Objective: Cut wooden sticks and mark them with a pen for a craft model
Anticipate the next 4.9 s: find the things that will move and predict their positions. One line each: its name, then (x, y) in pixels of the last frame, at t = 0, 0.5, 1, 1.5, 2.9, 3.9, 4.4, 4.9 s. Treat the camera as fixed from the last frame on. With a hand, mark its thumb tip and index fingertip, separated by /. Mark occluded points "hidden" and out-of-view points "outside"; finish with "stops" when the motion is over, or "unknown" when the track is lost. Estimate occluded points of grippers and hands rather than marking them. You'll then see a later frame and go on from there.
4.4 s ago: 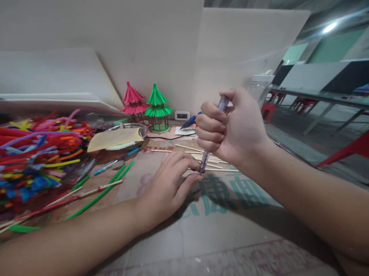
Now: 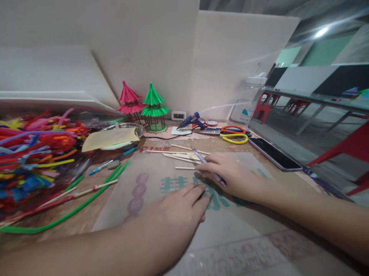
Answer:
purple pen: (209, 167) (228, 173) (221, 173) (221, 175) (219, 176) (256, 165) (253, 162) (252, 162)
thin wooden stick: (191, 169) (207, 178) (205, 180) (204, 181) (203, 183) (211, 178) (210, 178) (207, 178)
left hand: (202, 212)/(212, 200) (195, 222)/(197, 206) (183, 224)/(201, 201) (190, 224)/(203, 199) (187, 218)/(198, 212) (173, 217)/(193, 207) stops
right hand: (207, 174)/(197, 172) (222, 179)/(212, 180) (219, 181)/(207, 182) (221, 184)/(208, 185) (220, 185)/(207, 186) (229, 159)/(227, 166) (221, 162)/(229, 169) (224, 165)/(234, 172)

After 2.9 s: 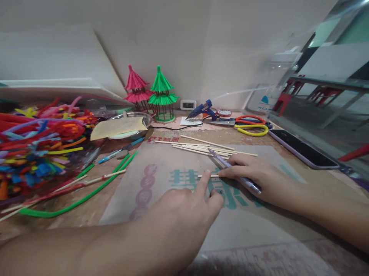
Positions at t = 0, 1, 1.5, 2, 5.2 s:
purple pen: (234, 170) (284, 159) (279, 155) (279, 156) (283, 155)
thin wooden stick: (216, 176) (229, 171) (227, 171) (221, 171) hidden
left hand: (197, 213)/(209, 207) (182, 209)/(203, 200) stops
right hand: (235, 180)/(219, 180) (249, 151)/(245, 159) (238, 154)/(247, 162) (241, 157)/(253, 167) (242, 155)/(253, 164)

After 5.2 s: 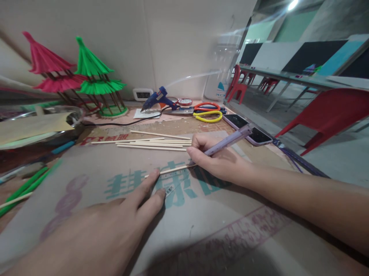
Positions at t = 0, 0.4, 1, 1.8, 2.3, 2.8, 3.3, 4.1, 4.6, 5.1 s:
purple pen: (222, 143) (222, 140) (234, 156) (231, 158) (213, 177) (218, 179) (226, 164) (222, 192) (211, 170) (207, 174)
thin wooden stick: hidden (173, 170) (112, 125) (119, 128) (123, 129) stops
thin wooden stick: (160, 135) (160, 135) (160, 135) (163, 134) (154, 168) (154, 166) (157, 149) (147, 175) (159, 162) (162, 167)
right hand: (187, 149)/(199, 157) (187, 145)/(198, 154) (192, 146)/(193, 157) (190, 145)/(187, 154) (186, 164)/(178, 160) (182, 168)/(179, 164) (189, 149)/(183, 153) (182, 182)/(170, 186) (185, 154)/(184, 157) (183, 161)/(178, 166)

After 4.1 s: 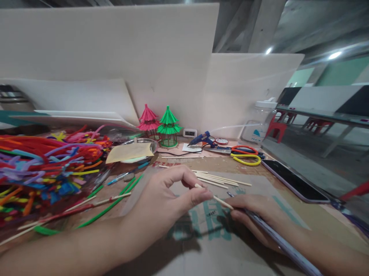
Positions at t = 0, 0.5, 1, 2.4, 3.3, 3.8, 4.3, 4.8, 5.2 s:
purple pen: (274, 234) (258, 211) (253, 215) (248, 220) (247, 220) (246, 217) (269, 199) (266, 192) (266, 192)
thin wooden stick: (215, 198) (213, 190) (210, 195) (210, 198) (210, 197) (211, 197) (214, 195) stops
left hand: (210, 191)/(200, 198) (199, 199)/(201, 198) (201, 233)/(214, 212) (197, 234)/(209, 223) (195, 231)/(209, 219) (189, 226)/(205, 221) (185, 223)/(203, 217) (183, 227)/(200, 217) (183, 224)/(201, 215)
right hand: (233, 213)/(222, 213) (231, 188)/(229, 191) (228, 194)/(223, 198) (228, 198)/(217, 200) (228, 199)/(216, 200) (226, 196)/(218, 197) (230, 187)/(235, 190) (230, 186)/(241, 194) (231, 185)/(241, 195)

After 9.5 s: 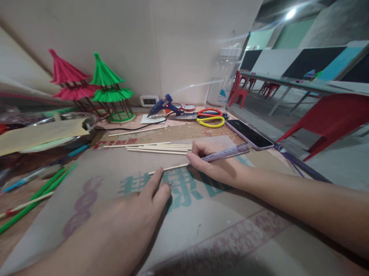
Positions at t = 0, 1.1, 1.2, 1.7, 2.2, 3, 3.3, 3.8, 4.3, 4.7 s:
purple pen: (221, 154) (222, 151) (221, 152) (226, 167) (225, 167) (230, 170) (209, 179) stops
thin wooden stick: (172, 168) (172, 168) (172, 168) (146, 139) stops
thin wooden stick: (137, 145) (137, 145) (137, 145) (137, 145) (137, 145) (161, 135) (161, 173) (162, 170) (163, 173) (164, 173)
right hand: (187, 156)/(198, 162) (189, 151)/(199, 157) (189, 152)/(198, 158) (190, 162)/(195, 171) (188, 162)/(193, 170) (193, 156)/(188, 158) (184, 168)/(180, 166) (187, 165)/(178, 169) (188, 166)/(178, 171) (188, 167)/(181, 171)

